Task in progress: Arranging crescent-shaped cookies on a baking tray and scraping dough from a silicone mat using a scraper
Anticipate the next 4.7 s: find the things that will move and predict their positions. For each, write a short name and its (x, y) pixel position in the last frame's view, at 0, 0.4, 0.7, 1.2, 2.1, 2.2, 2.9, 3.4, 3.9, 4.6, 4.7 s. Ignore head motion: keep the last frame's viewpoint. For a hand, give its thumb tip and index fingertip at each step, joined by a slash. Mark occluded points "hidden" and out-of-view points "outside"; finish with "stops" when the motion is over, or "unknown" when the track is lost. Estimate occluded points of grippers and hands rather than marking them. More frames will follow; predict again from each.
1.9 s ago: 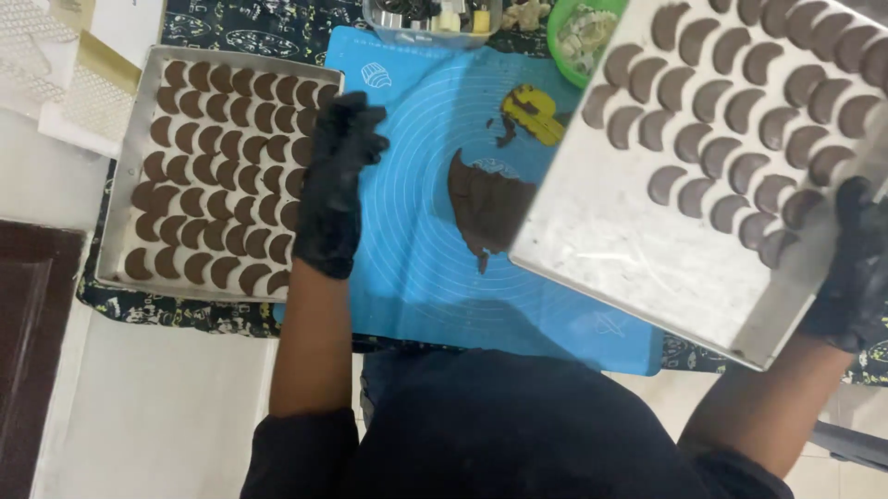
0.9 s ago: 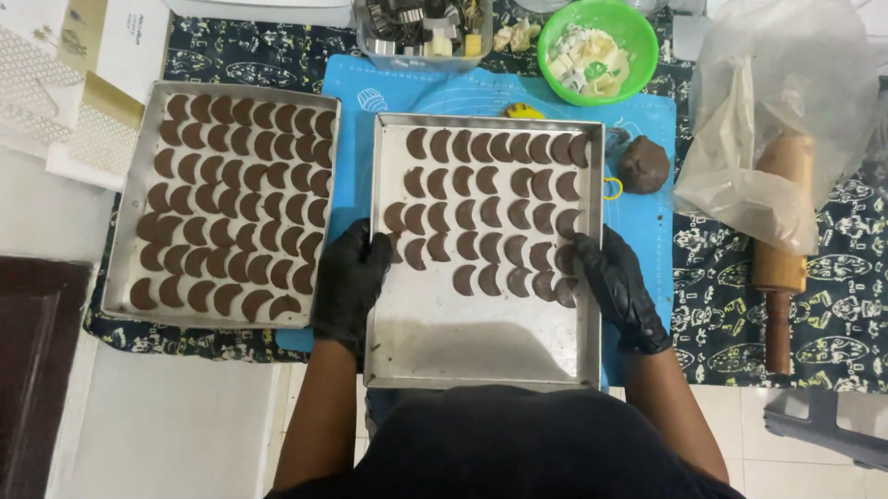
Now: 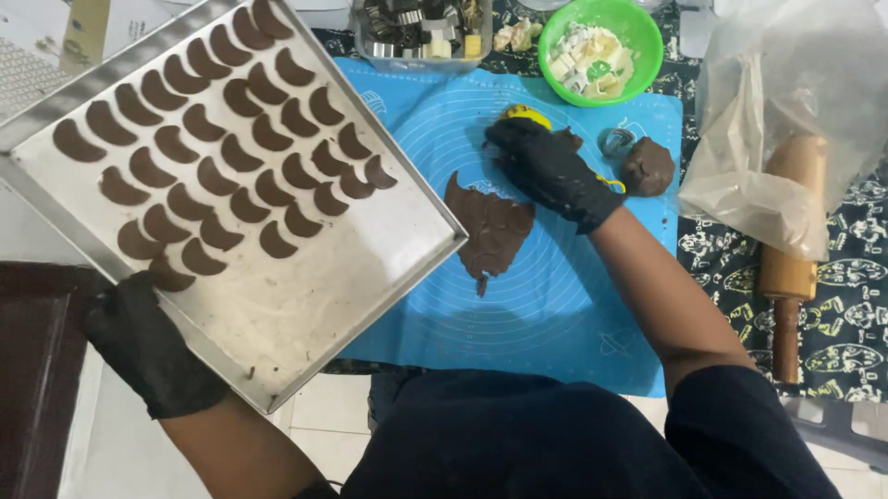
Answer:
partly filled metal baking tray: (233, 194) (242, 196) (332, 182) (391, 166) (451, 136) (438, 134) (424, 132) (350, 158) (286, 196) stops
green plastic bowl: (599, 50) (599, 50) (599, 50) (599, 50) (599, 50) (599, 50) (675, 113) (644, 72) (630, 72) stops
left hand: (150, 278)/(148, 267) (157, 278)/(153, 269) (216, 192)/(223, 209) (276, 147)/(264, 145) (340, 137)/(332, 128) (340, 130)/(327, 124) (315, 143)/(304, 124) (231, 167)/(234, 159) (183, 214)/(182, 203) (176, 208)/(163, 190) (192, 195)/(178, 177)
right hand: (501, 145)/(488, 141) (527, 146)/(541, 153) (559, 144)/(564, 130) (498, 219)/(511, 185) (585, 165)/(593, 147) (637, 127)/(637, 114) (739, 139)/(736, 142) (687, 107)/(683, 111) (681, 114)/(697, 91) (569, 200)/(579, 166) (565, 196)/(583, 159)

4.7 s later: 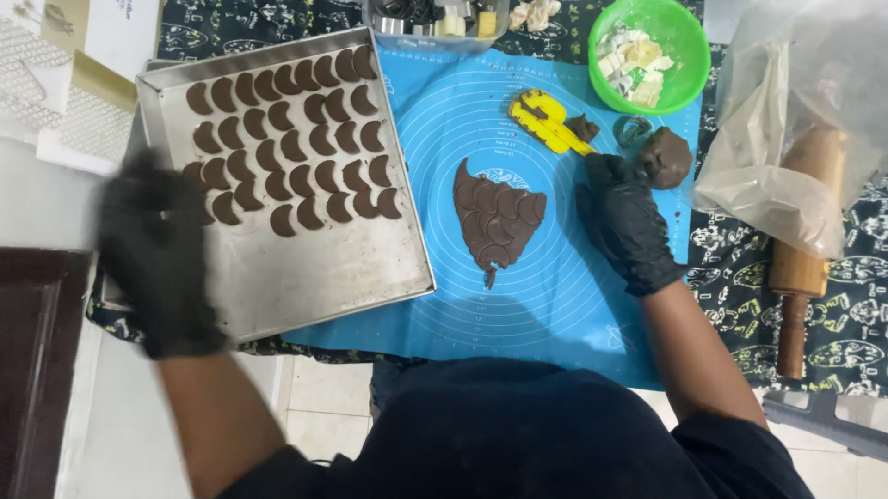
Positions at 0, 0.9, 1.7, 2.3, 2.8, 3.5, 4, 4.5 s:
yellow plastic scraper: (566, 137) (591, 196) (594, 221) (631, 208) (608, 164) (631, 169) (606, 164) hidden
brown crescent cookie: (530, 207) (530, 207) (530, 207) (553, 190) (538, 143) (548, 179) (536, 152) (513, 142)
small brown dough scrap: hidden hidden hidden (568, 185) (552, 140) hidden hidden (539, 157)
left hand: (181, 180)/(166, 160) (527, 205)/(545, 122) (527, 214)/(539, 124) (531, 153)/(525, 124) (533, 153)/(533, 127) (539, 168)/(549, 129) (528, 148)/(518, 117) (508, 142)/(503, 109)
right hand: (573, 186)/(593, 147) (591, 232)/(594, 213) (591, 251)/(591, 234) (621, 232)/(612, 215) (594, 207)/(599, 203) (578, 155)/(576, 129) (580, 135)/(566, 122) (550, 149)/(547, 129)

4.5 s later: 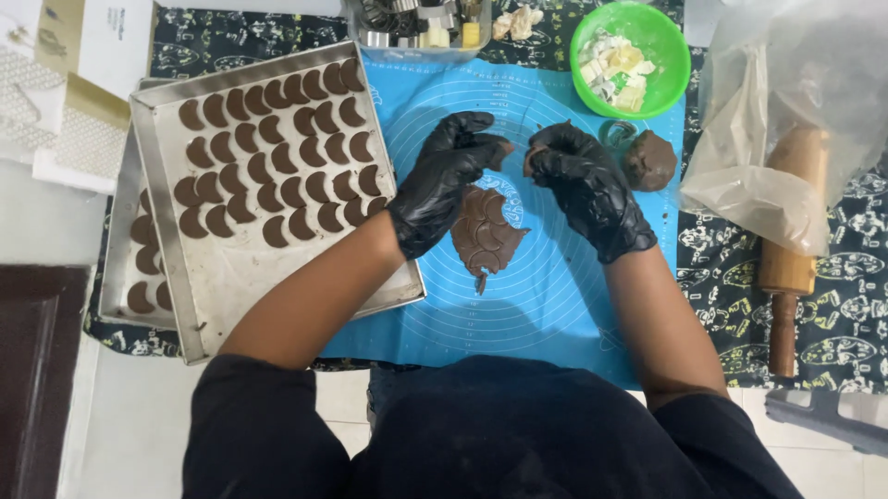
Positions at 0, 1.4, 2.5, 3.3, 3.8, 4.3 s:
yellow plastic scraper: hidden (556, 148) (560, 151) (561, 154) (582, 182) (600, 167)
brown crescent cookie: (501, 150) hidden hidden hidden (173, 118) (173, 118)
left hand: (496, 150)/(491, 118) (155, 110)/(144, 85) (140, 124)/(144, 89) (178, 125)/(162, 97) (273, 162)/(244, 120) (511, 248)/(505, 203)
right hand: (537, 156)/(534, 136) (561, 152)/(561, 130) (566, 153)/(559, 132) (568, 154)/(567, 131) (599, 211)/(612, 206) (594, 207)/(606, 198)

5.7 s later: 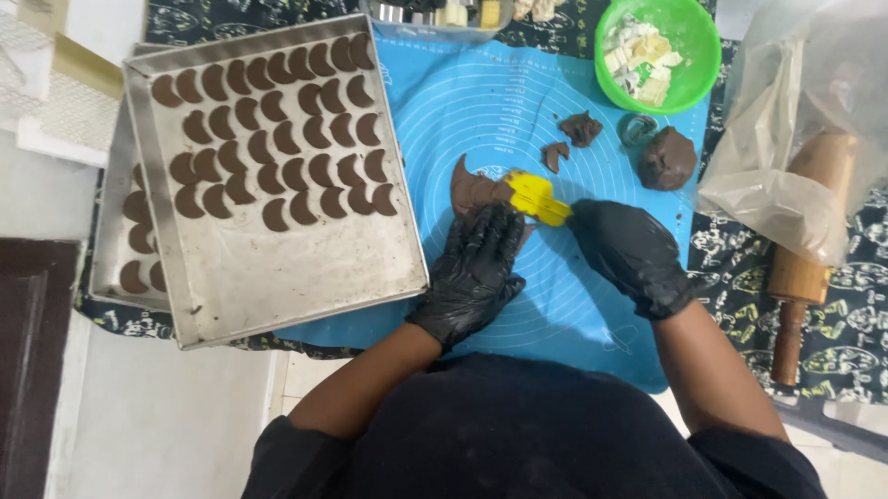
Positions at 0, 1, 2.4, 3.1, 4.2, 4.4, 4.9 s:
yellow plastic scraper: (548, 207) (555, 194) (572, 152) (563, 158) stops
brown crescent cookie: (502, 194) (501, 172) (534, 210) hidden (172, 126) stops
left hand: (520, 281)/(520, 218) (503, 230)/(463, 160) (519, 200)/(540, 208) (112, 85)/(89, 70) (146, 109)/(125, 99) (116, 136)/(85, 114) (156, 119)/(132, 99)
right hand: (576, 247)/(578, 217) (584, 223)/(575, 207) (566, 182)/(543, 159) (572, 168)/(574, 143) stops

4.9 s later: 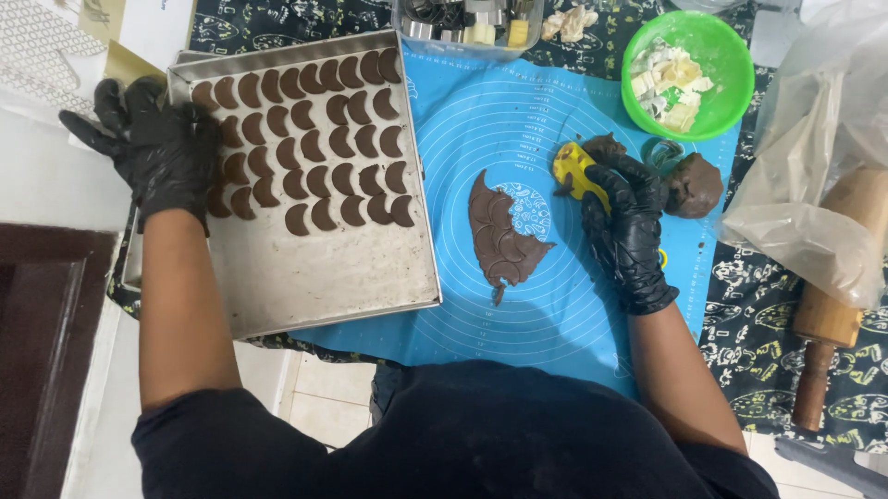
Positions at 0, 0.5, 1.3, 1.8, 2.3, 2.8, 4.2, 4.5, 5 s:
left hand: (194, 121)/(174, 102) (324, 116)/(316, 102) (408, 115)/(363, 63) (342, 107)/(332, 79) (356, 111)/(345, 85) (355, 116)/(354, 86) (346, 122)/(335, 105) (337, 115)/(327, 98) (281, 121)/(285, 103)

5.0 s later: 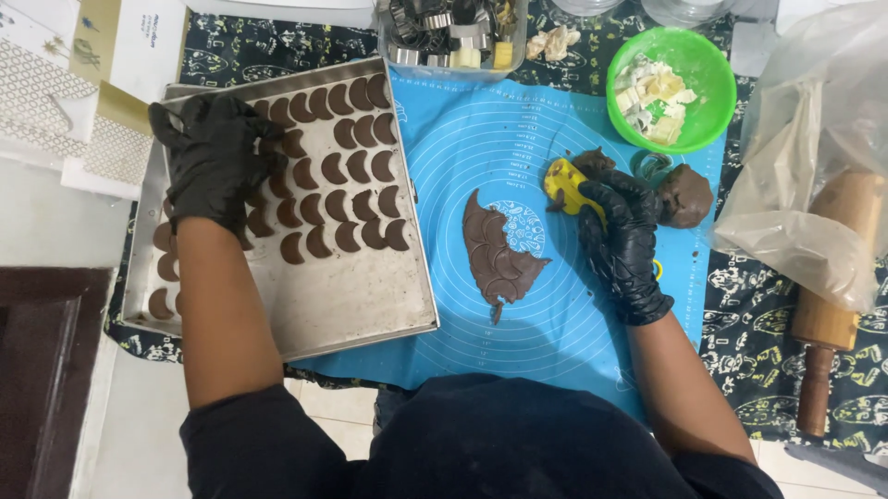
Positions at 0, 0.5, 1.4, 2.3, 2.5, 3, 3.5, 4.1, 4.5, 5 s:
brown crescent cookie: (293, 143) (297, 141) (322, 136) stops
brown crescent cookie: hidden hidden hidden (269, 149) (269, 149) (285, 141) (306, 137) stops
left hand: (273, 150)/(276, 133) (284, 127)/(266, 116) (306, 144)/(307, 132) (254, 152)/(245, 136) (257, 148)/(251, 140) (280, 150)/(269, 121) (294, 150)/(280, 125) (231, 156)/(213, 130) (229, 147)/(204, 133) (260, 152)/(239, 132)

